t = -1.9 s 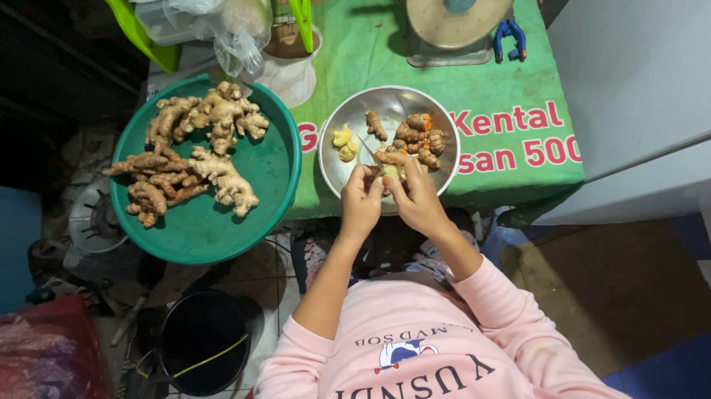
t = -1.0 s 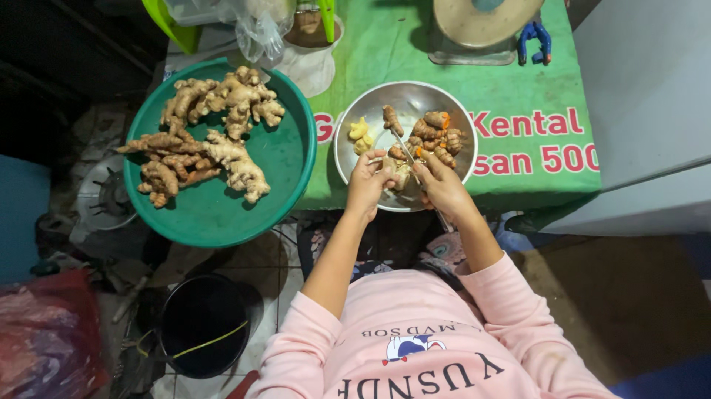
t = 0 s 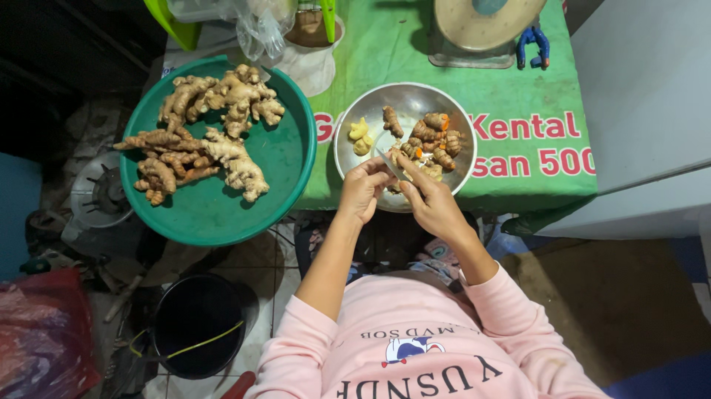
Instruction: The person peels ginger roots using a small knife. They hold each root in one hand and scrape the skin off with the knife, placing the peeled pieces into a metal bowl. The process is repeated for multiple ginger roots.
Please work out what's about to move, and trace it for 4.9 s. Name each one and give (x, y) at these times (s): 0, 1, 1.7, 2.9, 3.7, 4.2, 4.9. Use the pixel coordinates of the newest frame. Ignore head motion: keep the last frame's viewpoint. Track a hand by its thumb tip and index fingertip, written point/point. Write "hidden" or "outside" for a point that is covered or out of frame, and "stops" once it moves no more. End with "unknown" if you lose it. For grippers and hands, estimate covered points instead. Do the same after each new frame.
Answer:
small kitchen knife: (400, 175) (398, 177) (400, 174) (418, 176) (439, 181) (405, 176) (400, 172)
right hand: (403, 184)/(400, 154) (400, 189)/(393, 159) (402, 187)/(397, 160) (422, 165)/(412, 165) (449, 155)/(435, 158) (406, 187)/(405, 160) (402, 185)/(402, 159)

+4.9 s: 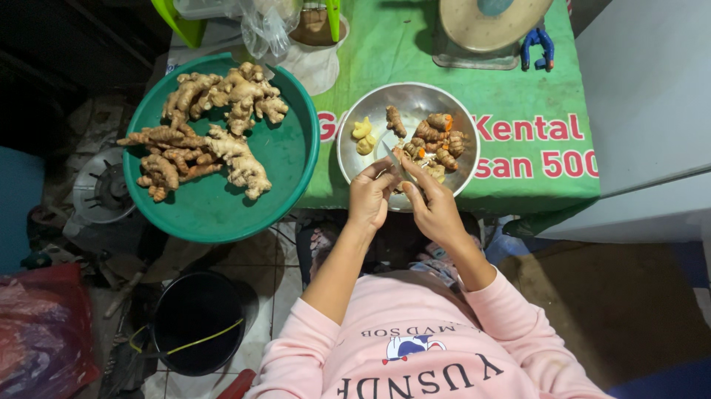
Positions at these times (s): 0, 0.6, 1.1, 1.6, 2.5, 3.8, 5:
small kitchen knife: (403, 173) (408, 174) (410, 175) (408, 174) (426, 180) (404, 180) (406, 175)
right hand: (405, 185)/(405, 160) (408, 186)/(403, 159) (411, 185)/(405, 163) (410, 186)/(406, 162) (430, 173)/(421, 160) (407, 192)/(404, 162) (408, 182)/(405, 164)

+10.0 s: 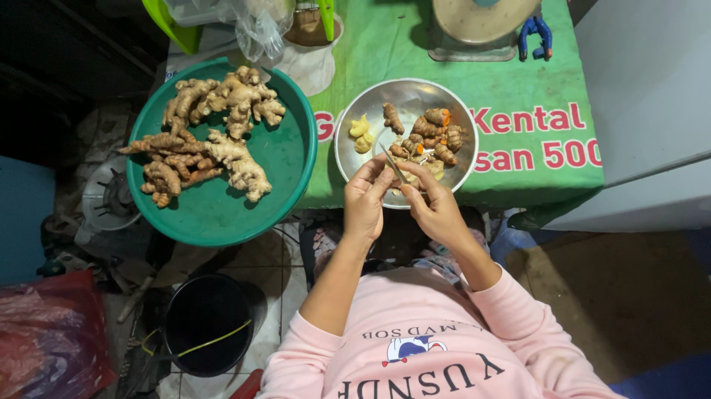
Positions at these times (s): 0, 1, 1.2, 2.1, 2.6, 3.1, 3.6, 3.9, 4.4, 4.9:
small kitchen knife: (401, 176) (422, 202) (403, 184) (400, 181) (409, 187) (419, 182) (423, 192) (402, 183) stops
right hand: (404, 190)/(399, 164) (413, 184)/(409, 162) (403, 194)/(404, 167) (402, 193)/(399, 173) (407, 191)/(400, 173) (426, 180)/(417, 171) (423, 181)/(419, 164) (405, 195)/(404, 167) (406, 191)/(401, 169) (406, 187)/(398, 167)

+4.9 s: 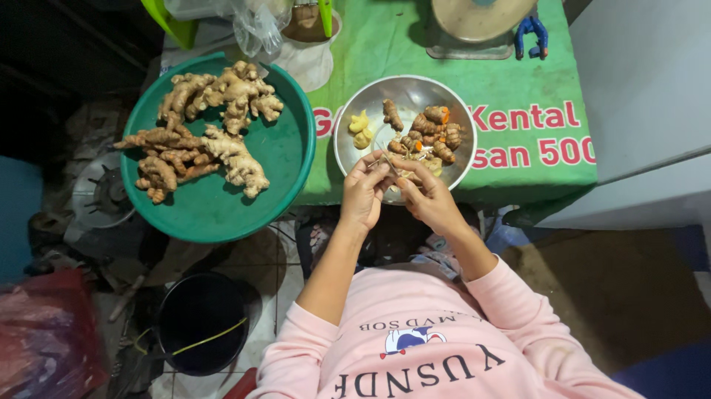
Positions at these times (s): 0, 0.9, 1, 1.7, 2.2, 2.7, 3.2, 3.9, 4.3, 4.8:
small kitchen knife: (398, 175) (409, 202) (412, 210) (415, 210) (436, 198) (438, 174) (444, 162) (442, 149) (436, 175) (431, 204)
small partly peeled ginger piece: (384, 161) (388, 175) (388, 174) (392, 172) (412, 164) (418, 150) (425, 140) (424, 125) (415, 149) (415, 158)
left hand: (383, 166)/(381, 153) (393, 188)/(389, 171) (391, 188)/(388, 171) (390, 179)/(387, 163) (415, 172)/(414, 154) (423, 154)/(420, 139) (432, 143)/(428, 128) (420, 132)/(420, 118) (413, 152)/(413, 136) (413, 162)/(412, 141)
right hand: (403, 182)/(395, 162) (411, 197)/(401, 181) (410, 197)/(400, 178) (409, 189)/(400, 171) (433, 180)/(425, 163) (438, 162)/(430, 147) (440, 153)/(435, 136) (446, 138)/(434, 125) (435, 163)/(426, 146) (423, 186)/(426, 159)

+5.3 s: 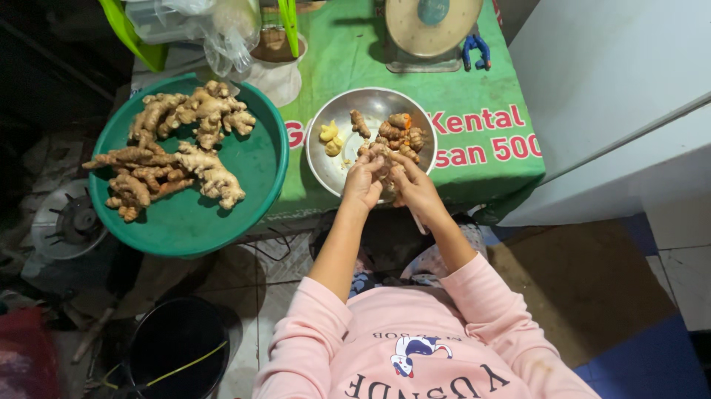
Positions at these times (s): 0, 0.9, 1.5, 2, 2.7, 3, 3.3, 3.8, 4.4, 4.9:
small kitchen knife: (403, 195) (410, 198) (405, 172) (409, 163) (400, 157) (377, 162) (380, 162) (379, 166) (404, 165) (399, 173)
left hand: (380, 157)/(380, 145) (386, 165)/(385, 154) (368, 161)/(366, 151) (369, 166)/(367, 155) (364, 157)/(362, 143) (365, 160)/(361, 145) (367, 161)/(362, 148) (366, 160)/(361, 148) (369, 158)/(364, 145) (371, 162)/(373, 150)
right hand: (393, 168)/(389, 155) (401, 172)/(396, 161) (403, 171)/(397, 172) (405, 166)/(402, 168) (401, 161)/(395, 137) (382, 174)/(379, 146) (385, 177)/(380, 150) (382, 176)/(376, 154) (406, 161)/(394, 152) (392, 174)/(384, 151)

